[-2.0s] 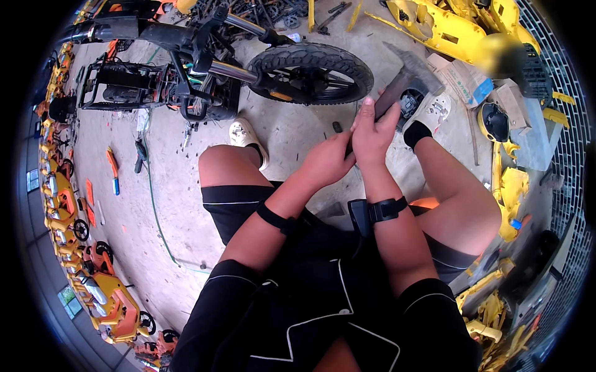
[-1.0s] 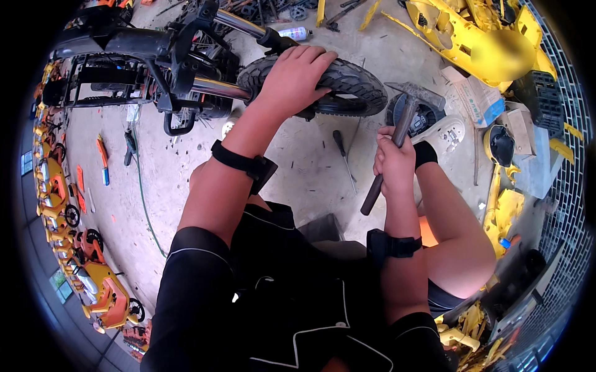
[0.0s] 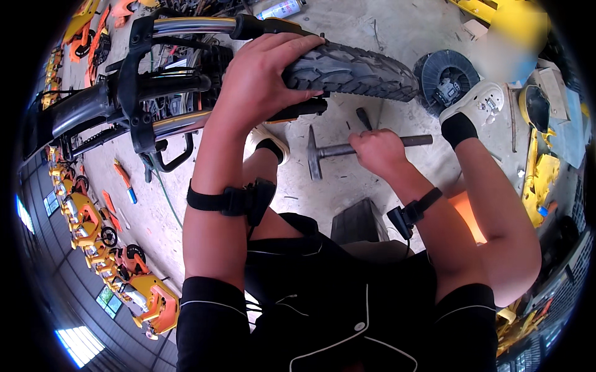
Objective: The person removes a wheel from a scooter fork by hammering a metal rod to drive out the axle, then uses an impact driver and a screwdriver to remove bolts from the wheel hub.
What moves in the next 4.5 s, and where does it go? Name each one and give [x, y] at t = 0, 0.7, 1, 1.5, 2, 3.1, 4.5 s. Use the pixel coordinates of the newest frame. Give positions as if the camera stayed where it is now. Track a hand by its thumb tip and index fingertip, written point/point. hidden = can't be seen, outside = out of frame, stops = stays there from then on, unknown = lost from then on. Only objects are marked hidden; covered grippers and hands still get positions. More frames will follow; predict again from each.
hammer with dark handle: [352, 148] [356, 144] [352, 155] [362, 155] [353, 163] [351, 149] [378, 159]
right hand: [362, 148]/[361, 146] [366, 143]/[364, 139] [362, 158]/[358, 153] [361, 159]/[363, 156] [364, 163]/[364, 160] [364, 155]/[367, 146] [382, 160]/[383, 159]

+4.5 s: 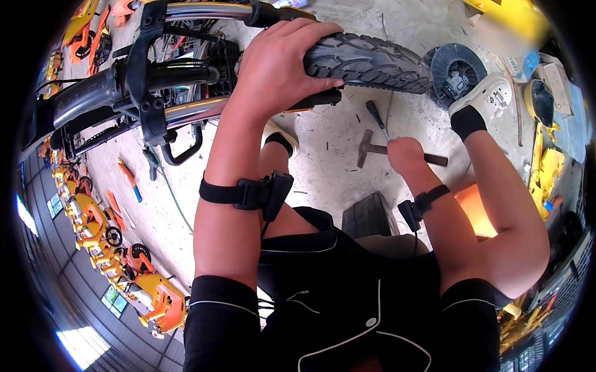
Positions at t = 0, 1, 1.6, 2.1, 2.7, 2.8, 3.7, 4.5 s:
hammer with dark handle: [389, 152] [419, 133] [419, 44] [409, 38] [406, 44] [404, 46] [410, 40] [404, 39]
black spoked scooter wheel with tire: [335, 63] [330, 93] [326, 89] stops
black and chrome scooter front fork: [188, 62] [196, 67] [201, 66] stops
left hand: [334, 80]/[340, 29] [308, 42]/[292, 59] [305, 32]/[299, 46] stops
right hand: [394, 153]/[394, 152] [412, 136]/[415, 141] [433, 54]/[436, 81] [417, 42]/[428, 72] [412, 51]/[423, 79] [414, 51]/[425, 79] [416, 44]/[430, 70] [411, 43]/[428, 67]

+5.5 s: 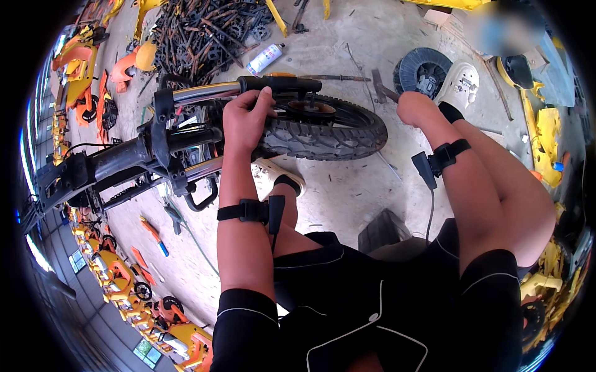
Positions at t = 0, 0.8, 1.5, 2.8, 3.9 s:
hammer with dark handle: [395, 97] [372, 92] [399, 148] [357, 160] [383, 209]
black spoked scooter wheel with tire: [312, 124] [311, 125] [306, 128] [305, 109] [301, 110]
left hand: [269, 89]/[271, 103] [269, 89]/[271, 104] [271, 86]/[275, 99] [256, 73]/[261, 82] [257, 73]/[263, 81]
right hand: [394, 107]/[409, 115] [391, 102]/[396, 105] [402, 158]/[409, 161] [368, 175]/[381, 178] [394, 213]/[400, 214]

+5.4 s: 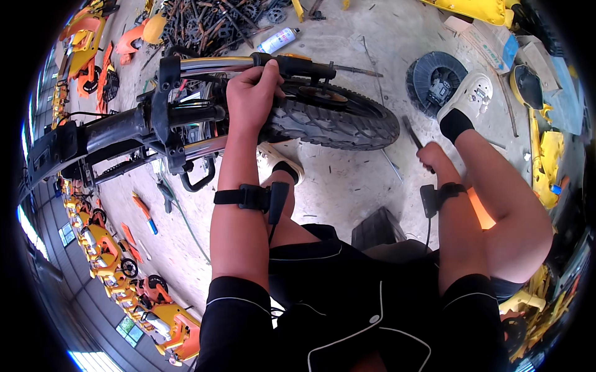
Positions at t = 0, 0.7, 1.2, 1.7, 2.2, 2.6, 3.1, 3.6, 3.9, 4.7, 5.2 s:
hammer with dark handle: [416, 142] [370, 79] [415, 28] [389, 55] [409, 54] [382, 53] [378, 63] [378, 51] [380, 58] [381, 63] [398, 50]
right hand: [419, 154]/[421, 159] [384, 93]/[389, 86] [414, 47]/[421, 43] [396, 70]/[399, 73] [413, 61]/[419, 73] [389, 63]/[395, 78] [387, 70]/[394, 82] [386, 64]/[394, 78] [392, 68]/[397, 74] [386, 70]/[394, 67] [401, 61]/[409, 71]

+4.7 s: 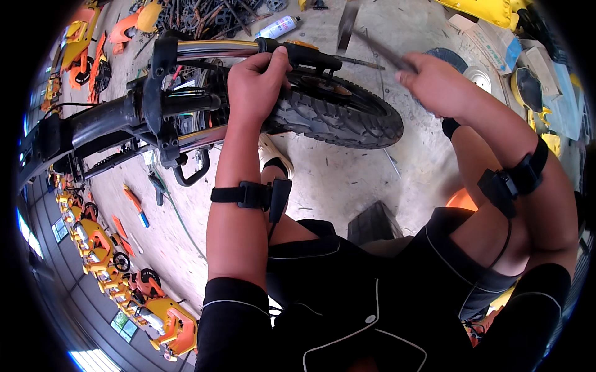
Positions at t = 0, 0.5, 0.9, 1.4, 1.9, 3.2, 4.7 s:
hammer with dark handle: [391, 56] [410, 44] [380, 82] [381, 86] [378, 85] [387, 83] [387, 85]
right hand: [397, 64]/[404, 61] [413, 55]/[421, 66] [389, 92]/[393, 102] [389, 99]/[393, 108] [386, 98]/[390, 108] [399, 99]/[404, 106] [402, 103]/[407, 106]

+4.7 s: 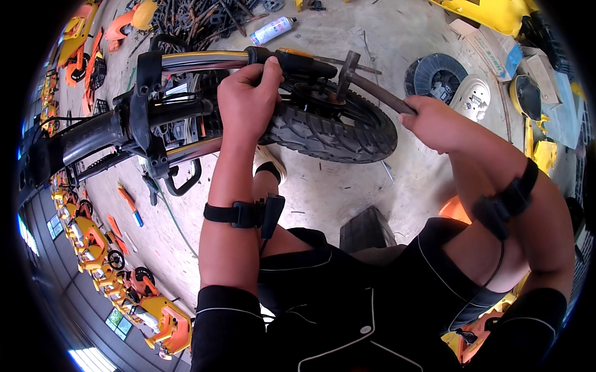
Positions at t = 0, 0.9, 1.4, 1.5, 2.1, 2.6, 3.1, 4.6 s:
hammer with dark handle: [384, 96] [384, 98] [383, 101] [374, 101] [372, 99] [372, 98] [370, 95] [412, 93]
black spoked scooter wheel with tire: [321, 115] [319, 117] [320, 114] [319, 114] [318, 118] [319, 119] [318, 121] [311, 126]
left hand: [277, 59]/[279, 80] [232, 68]/[223, 72] [256, 88]/[252, 80] [279, 98]/[277, 87] [304, 106]/[304, 97] [295, 99]/[294, 89] [315, 103]/[315, 92] [266, 67]/[261, 62]
right hand: [398, 115]/[403, 117] [395, 115]/[398, 117] [392, 117]/[396, 120] [381, 112]/[387, 111] [382, 120]/[391, 119] [385, 120]/[393, 118] [381, 115]/[388, 112] [436, 114]/[436, 106]

